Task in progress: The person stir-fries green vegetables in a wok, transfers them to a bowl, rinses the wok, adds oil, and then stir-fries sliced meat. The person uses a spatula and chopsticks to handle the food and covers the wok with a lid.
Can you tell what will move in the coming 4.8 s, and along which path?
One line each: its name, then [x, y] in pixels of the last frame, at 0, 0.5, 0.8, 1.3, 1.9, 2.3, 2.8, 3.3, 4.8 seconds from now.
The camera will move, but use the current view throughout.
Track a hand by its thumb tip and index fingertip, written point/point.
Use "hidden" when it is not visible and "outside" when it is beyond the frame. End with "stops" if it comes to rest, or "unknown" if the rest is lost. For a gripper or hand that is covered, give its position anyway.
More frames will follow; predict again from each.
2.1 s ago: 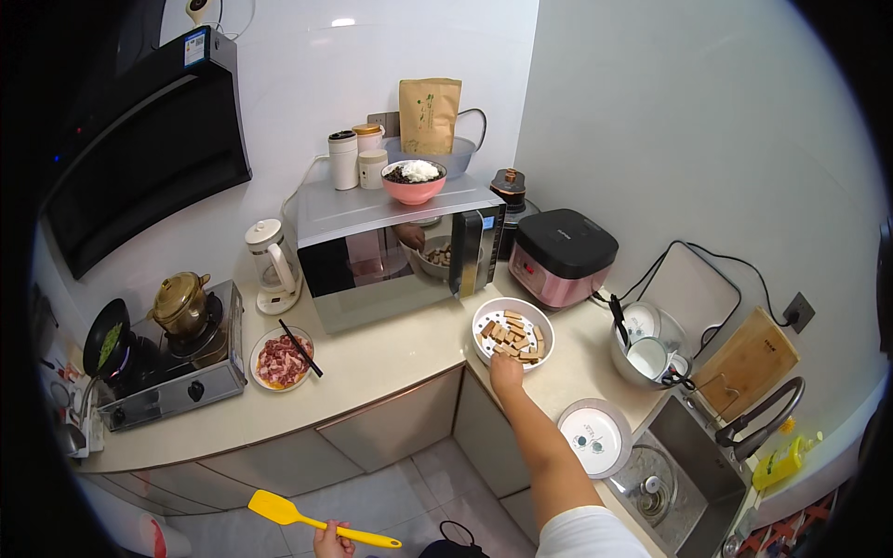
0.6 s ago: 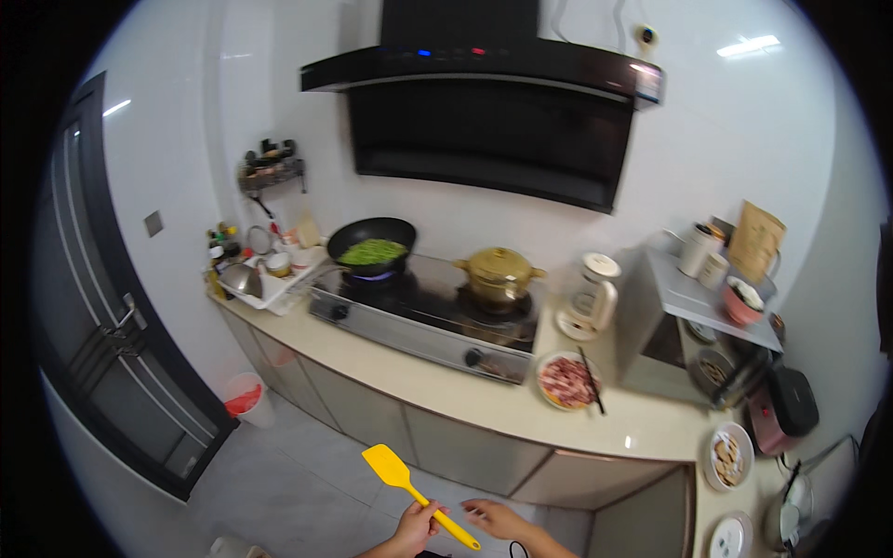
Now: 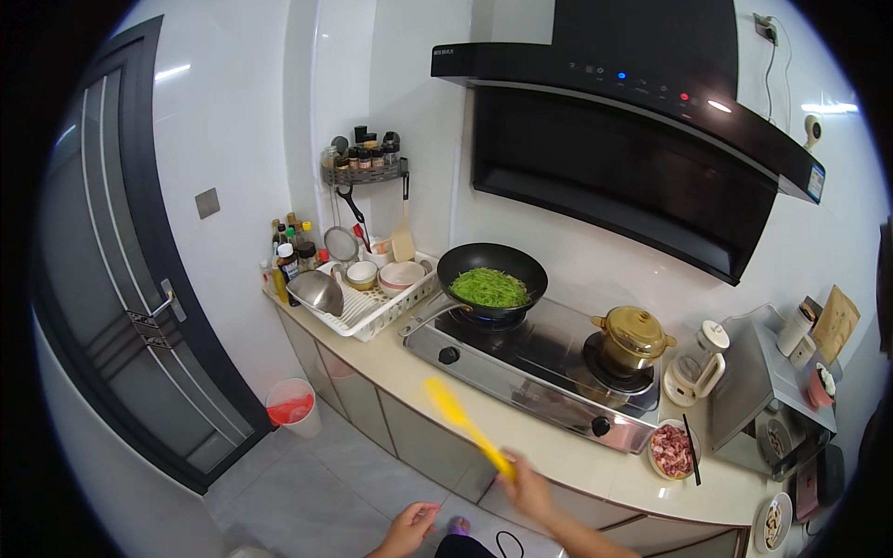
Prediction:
yellow silicone spatula: [472, 430] [534, 281] [525, 281] [507, 286] [515, 270] [530, 289] [502, 256] [487, 266] [520, 261]
shredded green vegetables: [488, 289] [488, 289] [488, 289] [485, 289] [496, 295] [493, 287] [489, 285] [491, 301] [497, 306]
left hand: [432, 508]/[439, 506] [396, 401]/[403, 404] [401, 356]/[413, 363] [407, 329]/[424, 339] [415, 331]/[427, 338] [415, 330]/[428, 336] [415, 330]/[428, 335] [413, 334]/[427, 339] [413, 337]/[426, 344]
right hand: [501, 480]/[507, 454] [569, 302]/[566, 288] [557, 285]/[551, 280] [534, 279]/[533, 284] [534, 278]/[532, 277] [554, 284]/[553, 287] [528, 260]/[523, 258] [510, 264]/[511, 267] [546, 260]/[542, 263]

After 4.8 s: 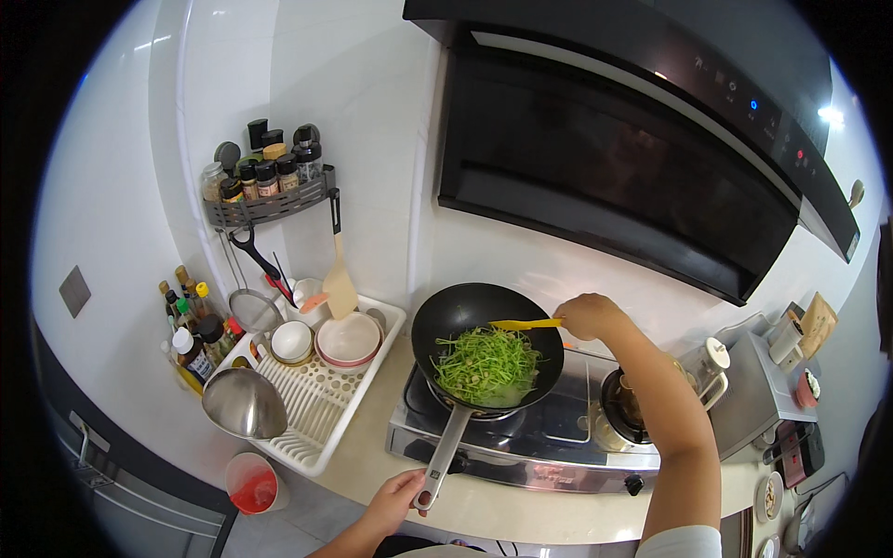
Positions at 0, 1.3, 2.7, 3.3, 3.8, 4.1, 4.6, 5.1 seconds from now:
yellow silicone spatula: [532, 324] [526, 353] [489, 323] [482, 346] [505, 346] [528, 351] [521, 360] [501, 360]
right hand: [572, 324]/[563, 324] [566, 357]/[558, 353] [531, 333]/[516, 324] [529, 351]/[516, 347] [543, 356]/[540, 355] [562, 357]/[557, 356] [566, 366]/[548, 359] [542, 368]/[538, 364]

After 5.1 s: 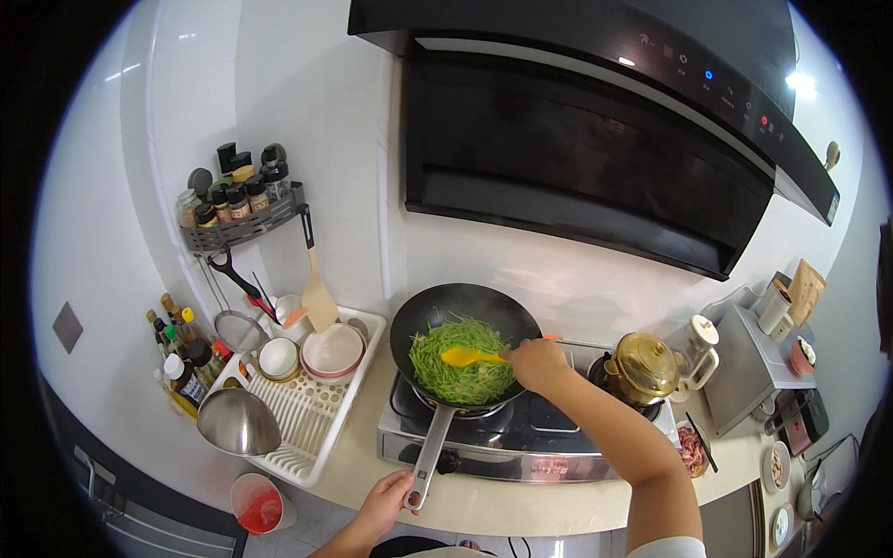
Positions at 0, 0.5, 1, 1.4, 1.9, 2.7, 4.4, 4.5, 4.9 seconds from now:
yellow silicone spatula: [480, 357] [479, 321] [450, 332] [460, 360] [485, 339] [533, 365] [564, 430] stops
left hand: [409, 476]/[424, 479] [409, 476]/[425, 481] [410, 477]/[427, 481] [410, 476]/[426, 484] [408, 475]/[425, 481] [408, 473]/[425, 481] [441, 468]/[449, 478] [440, 468]/[448, 478] [455, 477]/[436, 472]
right hand: [521, 361]/[518, 358] [508, 335]/[507, 332] [499, 349]/[478, 332] [509, 361]/[496, 352] [529, 353]/[518, 343] [572, 367]/[565, 368] [577, 475]/[553, 479] stops

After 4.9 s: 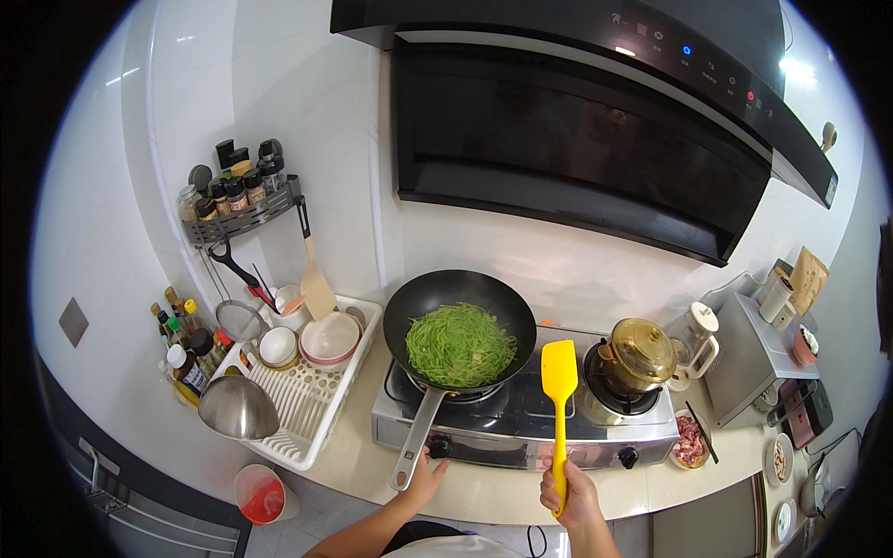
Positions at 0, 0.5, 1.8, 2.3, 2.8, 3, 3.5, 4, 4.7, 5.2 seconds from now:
yellow silicone spatula: [560, 414] [559, 412] [557, 417] [558, 425] [568, 486] [585, 514] outside hidden [784, 541] [793, 533]
black wok with steel handle: [459, 331] [459, 331] [459, 331] [456, 331] [453, 334] [457, 340] [604, 488] [751, 547] [809, 507] [817, 493]
shredded green vegetables: [459, 345] [459, 345] [459, 345] [455, 345] [451, 345] [454, 353] [595, 501] [741, 556] [805, 510] [815, 501]
left hand: [449, 462]/[430, 458] [441, 461]/[429, 456] [445, 459]/[430, 464] [417, 420]/[442, 436] [425, 441]/[418, 448] [398, 467]/[393, 471] outside outside [759, 550]/[760, 549] [777, 544]/[778, 542]
right hand: [572, 461]/[548, 464] [571, 459]/[548, 462] [568, 462]/[544, 464] [568, 473]/[544, 473] [559, 536]/[536, 531] outside/[550, 557] outside unknown

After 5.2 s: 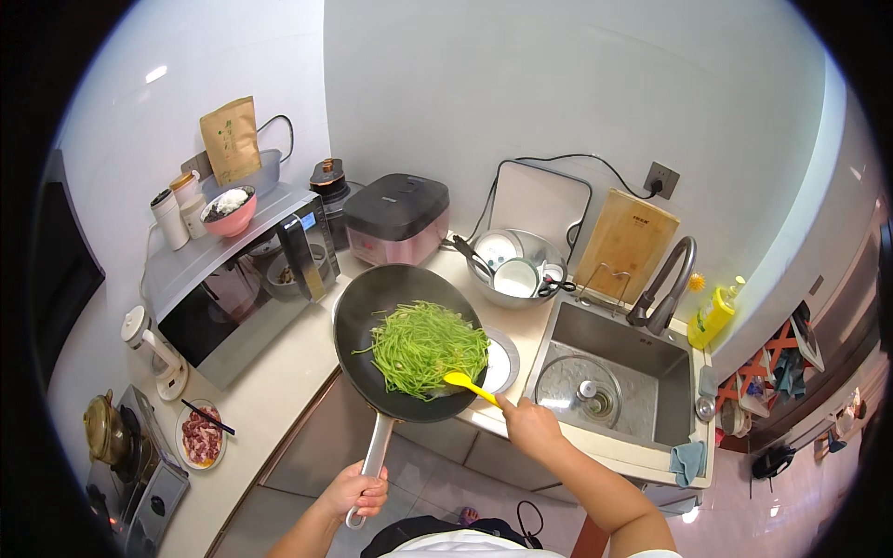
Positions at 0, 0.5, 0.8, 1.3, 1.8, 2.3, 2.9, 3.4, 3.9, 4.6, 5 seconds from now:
yellow silicone spatula: [476, 389] [487, 386] [450, 386] [469, 384] [496, 381] [478, 384] [488, 341] [488, 351] [516, 341] [514, 356] [461, 371]
black wok with steel handle: [410, 343] [422, 324] [431, 324] [431, 322] [432, 320] [433, 320] [434, 318] [441, 318] [441, 312] [443, 305] [447, 311]
shredded green vegetables: [427, 350] [444, 338] [452, 338] [461, 338] [466, 340] [468, 343] [467, 344] [464, 352] [474, 347] stops
left hand: [382, 483]/[383, 476] [402, 464]/[402, 455] [408, 462]/[407, 453] unknown
right hand: [515, 418]/[503, 396] [531, 408]/[521, 398] [498, 410]/[486, 393] [508, 426]/[500, 397] [526, 414]/[521, 398] [515, 424]/[508, 400] [512, 374]/[508, 357] [508, 374]/[500, 365] [531, 371]/[530, 368] [539, 389]/[535, 379] [500, 414]/[493, 391]

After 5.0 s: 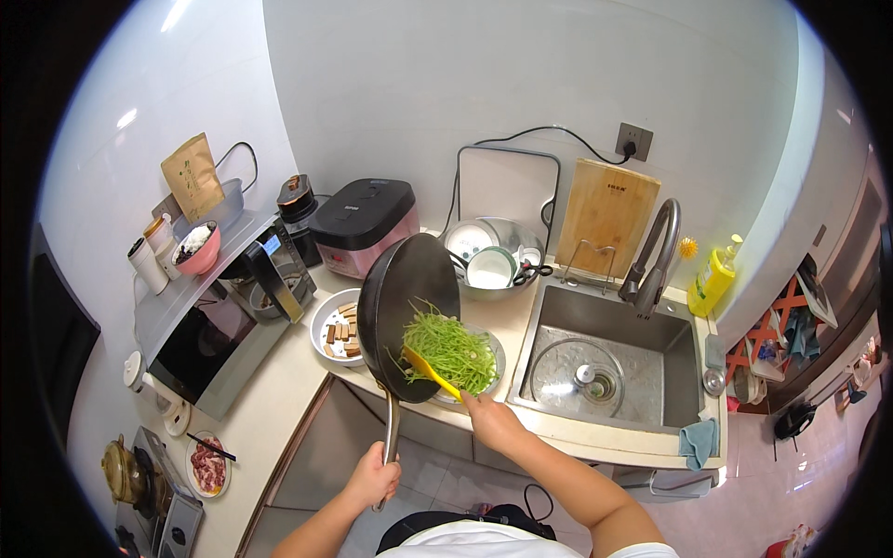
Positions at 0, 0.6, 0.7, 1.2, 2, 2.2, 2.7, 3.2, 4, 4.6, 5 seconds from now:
yellow silicone spatula: [435, 377] [501, 377] [500, 391] [465, 399] [510, 372] [507, 385] [492, 382] [492, 383] [502, 379] [482, 354] [487, 369]
black wok with steel handle: [409, 318] [410, 320] [410, 319] [409, 313] [418, 318] [420, 320] [424, 317] [427, 322] [432, 329] [436, 324] [427, 309]
shredded green vegetables: [449, 352] [455, 356] [457, 355] [452, 352] [456, 361] [457, 364] [452, 361] [455, 364] [458, 372] [461, 378] [461, 378]
right hand: [481, 417]/[471, 393] [521, 419]/[519, 400] [525, 425]/[522, 412] [487, 428]/[484, 417] [535, 415]/[531, 397] [525, 421]/[525, 405] [507, 417]/[509, 402] [507, 415]/[506, 401] [531, 413]/[526, 397] [524, 389]/[512, 370] [527, 403]/[517, 385]

